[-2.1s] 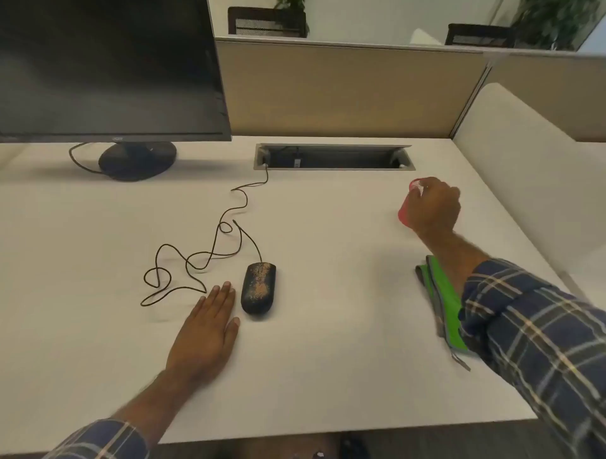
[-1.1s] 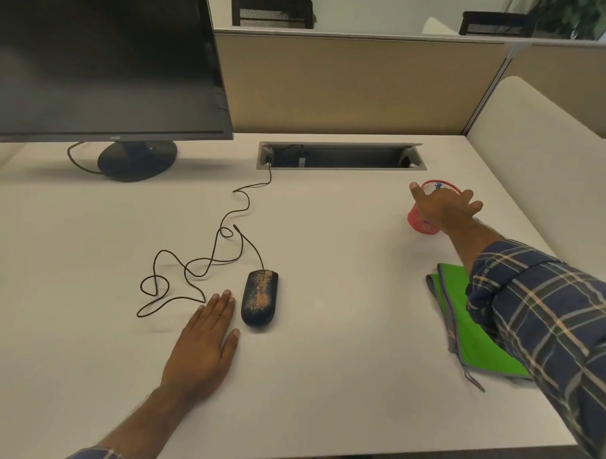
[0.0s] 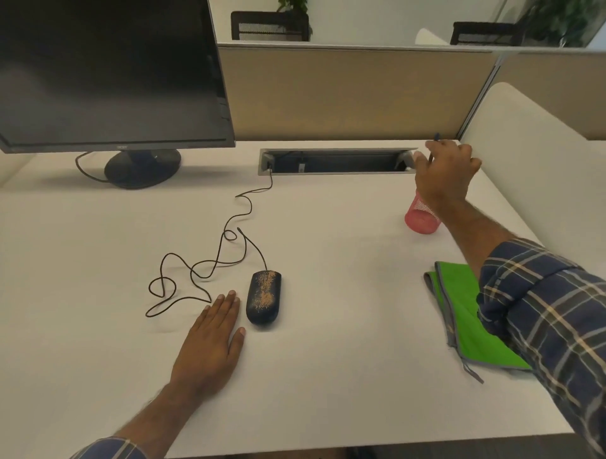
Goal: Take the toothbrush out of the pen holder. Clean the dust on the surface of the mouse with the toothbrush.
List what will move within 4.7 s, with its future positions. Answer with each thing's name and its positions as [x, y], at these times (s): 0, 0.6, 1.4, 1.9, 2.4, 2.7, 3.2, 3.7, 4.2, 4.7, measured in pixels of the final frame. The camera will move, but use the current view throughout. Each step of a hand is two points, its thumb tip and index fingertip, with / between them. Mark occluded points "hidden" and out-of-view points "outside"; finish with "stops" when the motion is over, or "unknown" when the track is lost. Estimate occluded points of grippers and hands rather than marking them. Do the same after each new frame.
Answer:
small blue brush (toothbrush): [435, 149] [343, 228] [307, 255] [293, 255] [293, 252] [294, 253] [284, 251] [287, 250] [284, 259] [292, 261]
left hand: [240, 328]/[235, 295] [240, 328]/[235, 294] [276, 319]/[241, 285] stops
right hand: [424, 150]/[431, 145] [350, 219]/[360, 199] [317, 239]/[321, 238] [300, 241]/[304, 238] [299, 235]/[305, 233] [300, 236]/[306, 234] [292, 234]/[296, 232] [294, 235]/[299, 233] [292, 243]/[297, 241] [298, 245]/[303, 244]

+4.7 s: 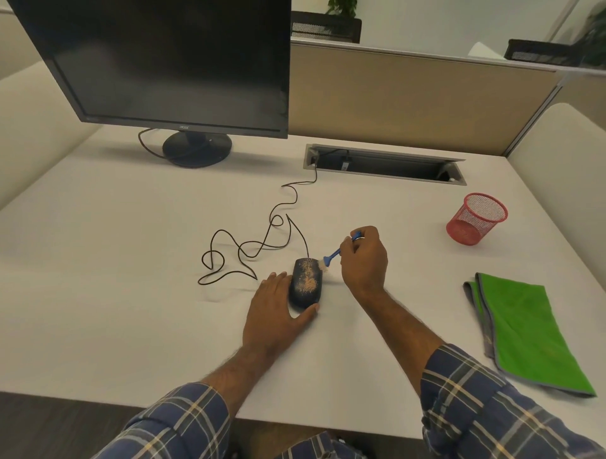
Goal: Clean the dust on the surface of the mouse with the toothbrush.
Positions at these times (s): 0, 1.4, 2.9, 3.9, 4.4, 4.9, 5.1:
small blue brush (toothbrush): [340, 251] [348, 275] [314, 278] [329, 260] [327, 272] [325, 274] [337, 271]
right hand: [347, 237]/[352, 236] [357, 262]/[361, 261] [323, 263]/[327, 261] [338, 248]/[340, 246] [336, 267]/[335, 263] [334, 271]/[334, 268] [343, 264]/[344, 261]

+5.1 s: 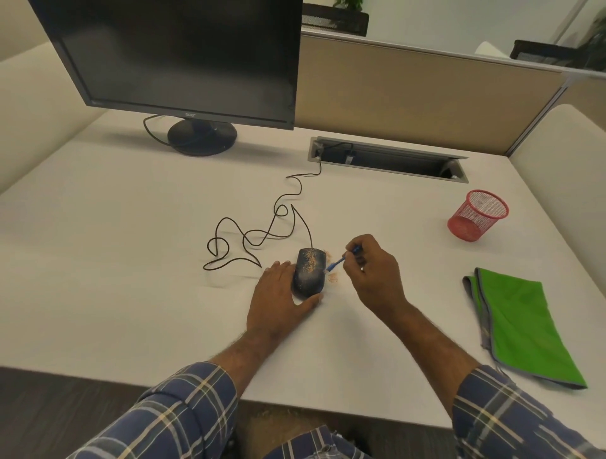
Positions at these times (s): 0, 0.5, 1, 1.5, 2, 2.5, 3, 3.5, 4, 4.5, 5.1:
small blue brush (toothbrush): [342, 260] [335, 247] [333, 249] [327, 228] [317, 230] [319, 232] [331, 225] [338, 231] [325, 236] [322, 240] [318, 249]
right hand: [347, 254]/[349, 251] [341, 240]/[343, 238] [338, 239]/[339, 238] [330, 216]/[332, 213] [319, 216]/[321, 210] [321, 216]/[323, 212] [335, 213]/[339, 209] [341, 217]/[345, 215] [332, 221]/[332, 217] [325, 224]/[325, 220] [319, 228]/[320, 223]

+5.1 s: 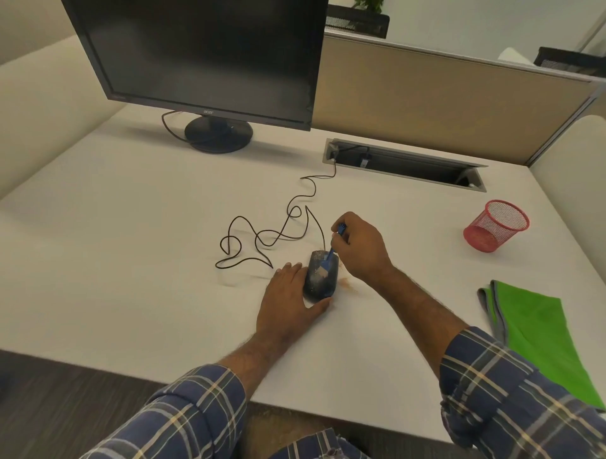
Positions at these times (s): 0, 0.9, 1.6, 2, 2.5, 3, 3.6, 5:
small blue brush (toothbrush): [331, 253] [323, 253] [333, 271] [329, 264] [336, 260] [327, 266] [335, 244] [321, 246]
right hand: [334, 232]/[335, 227] [328, 237]/[330, 234] [348, 264]/[339, 263] [339, 259]/[332, 259] [336, 246]/[338, 253] [322, 251]/[326, 257] [335, 229]/[337, 232] [316, 226]/[323, 231]

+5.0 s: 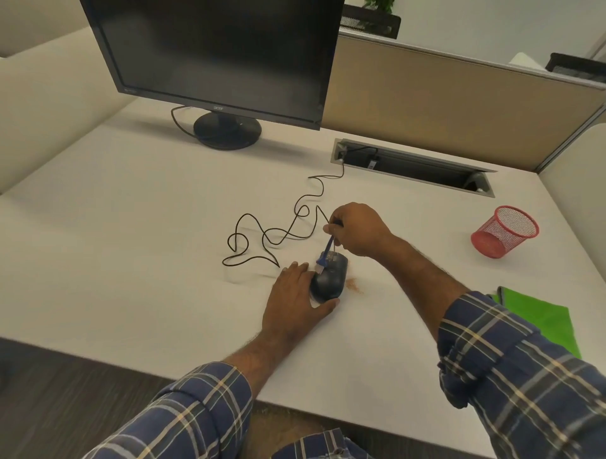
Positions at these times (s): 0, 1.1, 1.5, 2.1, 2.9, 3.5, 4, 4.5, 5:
small blue brush (toothbrush): [329, 246] [346, 241] [357, 238] [368, 279] [367, 252] [347, 248] [344, 231] stops
right hand: [324, 226]/[331, 231] [344, 222]/[347, 224] [358, 220]/[359, 223] [385, 277]/[376, 276] [382, 246]/[375, 245] [348, 236]/[350, 227] [347, 222]/[346, 217] [343, 221]/[342, 219] [339, 218]/[339, 217]

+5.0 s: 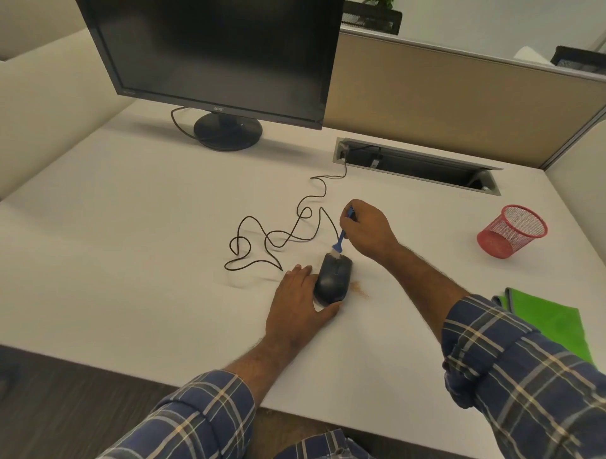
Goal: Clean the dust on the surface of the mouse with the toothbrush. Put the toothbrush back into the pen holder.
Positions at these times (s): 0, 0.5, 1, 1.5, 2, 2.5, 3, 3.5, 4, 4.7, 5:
small blue brush (toothbrush): [343, 233] [339, 239] [332, 234] [335, 239] [357, 235] [366, 250] [380, 254] [401, 249] [507, 213] [522, 226] hidden
right hand: [342, 220]/[342, 219] [340, 226]/[339, 225] [334, 223]/[331, 221] [340, 229]/[336, 227] [364, 227]/[362, 226] [374, 243]/[371, 242] [388, 255]/[387, 251] [405, 250]/[404, 244] [517, 222]/[510, 210] [526, 232]/[529, 220] [521, 225]/[535, 213]

